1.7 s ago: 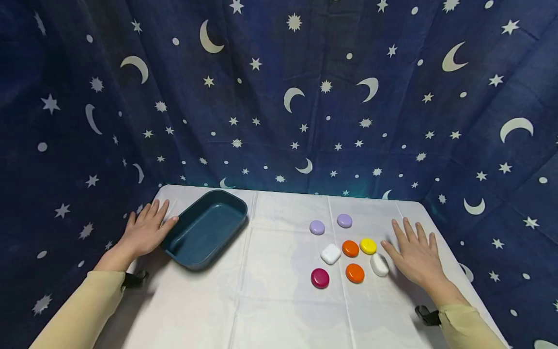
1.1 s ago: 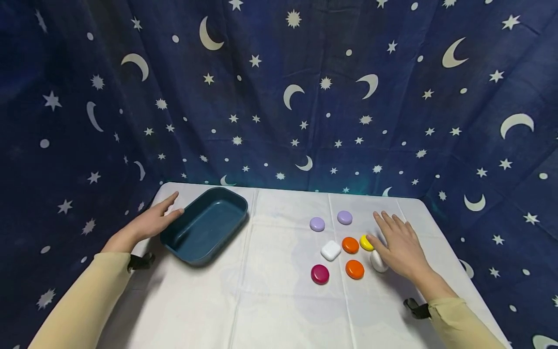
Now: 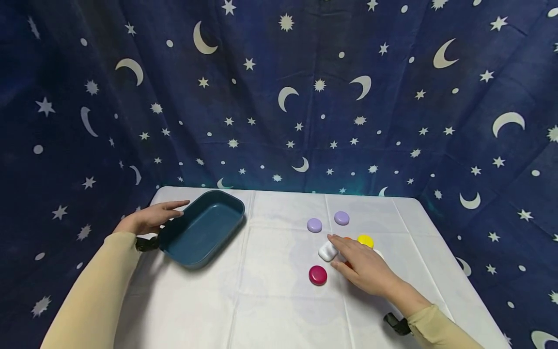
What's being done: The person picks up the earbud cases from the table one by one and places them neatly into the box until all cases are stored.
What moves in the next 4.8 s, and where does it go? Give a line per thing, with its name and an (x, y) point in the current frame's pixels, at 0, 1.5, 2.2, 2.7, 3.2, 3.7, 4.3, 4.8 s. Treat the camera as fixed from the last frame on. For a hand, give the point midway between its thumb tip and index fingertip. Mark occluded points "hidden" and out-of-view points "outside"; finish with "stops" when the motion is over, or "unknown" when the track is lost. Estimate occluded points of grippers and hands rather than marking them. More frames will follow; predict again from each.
dark teal rectangular box: (202, 229) (210, 231) (217, 234) (233, 240) (251, 246) (261, 246) stops
left hand: (186, 209) (189, 217) (194, 224) (206, 231) (225, 234) (236, 234) stops
right hand: (333, 251) (350, 240) (365, 236) (371, 238) (377, 241) (381, 248) (381, 259) (379, 262)

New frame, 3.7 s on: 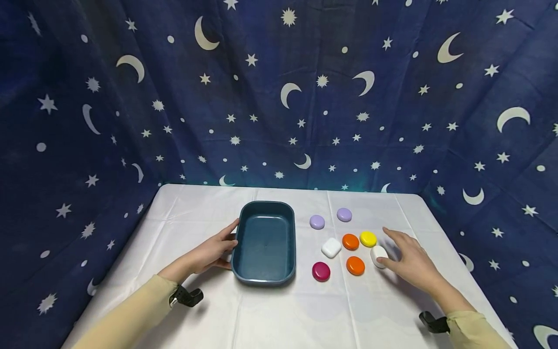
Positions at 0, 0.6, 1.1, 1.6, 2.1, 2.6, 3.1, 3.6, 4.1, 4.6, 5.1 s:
white oval earbud case: (379, 256) (380, 257) (380, 256) (380, 253) (380, 252) (380, 253) (381, 243) (338, 220) (286, 216) (262, 224) (254, 234)
right hand: (384, 245) (384, 256) (382, 259) (387, 258) (386, 257) (387, 257) (384, 247) (342, 225) (289, 219) (266, 228) (258, 236)

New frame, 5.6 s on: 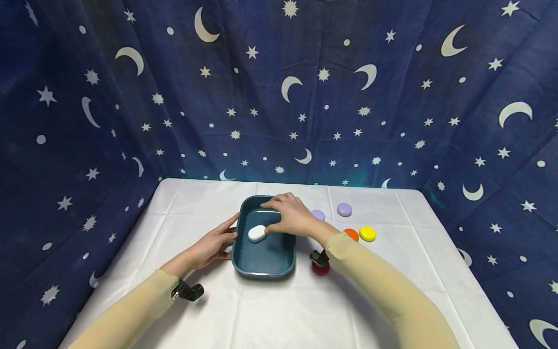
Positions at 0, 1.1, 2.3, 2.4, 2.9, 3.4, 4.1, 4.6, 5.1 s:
yellow round earbud case: (367, 234) (367, 234) (368, 232) (368, 232) (368, 232) (365, 226) (308, 216) (283, 222) (275, 232)
right hand: (264, 220) (360, 223) (368, 234) (367, 234) (367, 233) (365, 226) (309, 217) (283, 225) (274, 235)

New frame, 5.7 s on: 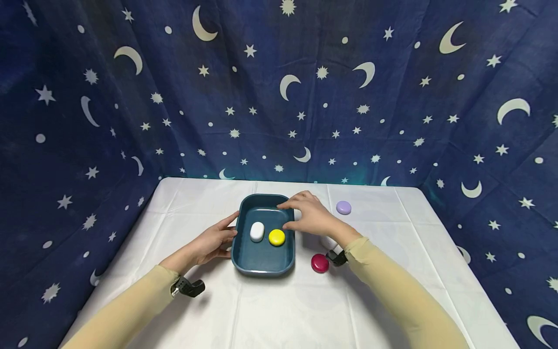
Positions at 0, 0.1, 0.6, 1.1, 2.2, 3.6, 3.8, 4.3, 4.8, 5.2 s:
orange round earbud case: (349, 234) (349, 234) (349, 234) (349, 234) (349, 233) (347, 227) (341, 222) (315, 217) (292, 217) (276, 225)
right hand: (282, 218) (288, 215) (318, 210) (346, 221) (355, 234) (348, 229) (343, 223) (317, 218) (292, 219) (276, 228)

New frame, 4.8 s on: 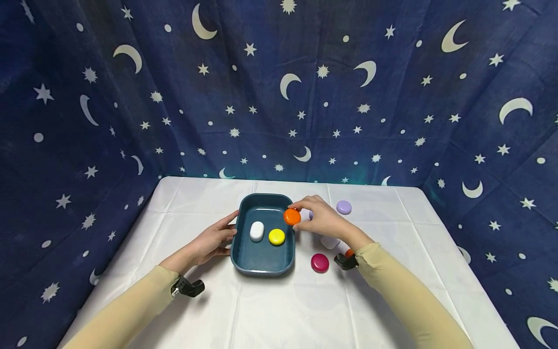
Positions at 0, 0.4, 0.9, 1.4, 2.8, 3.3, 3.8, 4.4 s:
orange round earbud case: (292, 217) (276, 225) (269, 238) (266, 243) (262, 246) stops
right hand: (292, 219) (276, 228) (270, 242) (267, 246) (334, 203) (345, 203) stops

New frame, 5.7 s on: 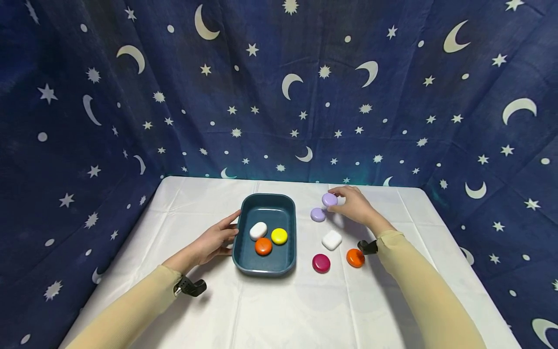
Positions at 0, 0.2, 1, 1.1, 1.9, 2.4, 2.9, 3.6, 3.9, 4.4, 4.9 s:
lavender round earbud case: (330, 200) (319, 201) (287, 214) (284, 219) (281, 254) (275, 261) stops
right hand: (331, 201) (321, 202) (286, 217) (283, 222) (280, 237) (303, 215) (325, 219) (351, 249) (356, 259) stops

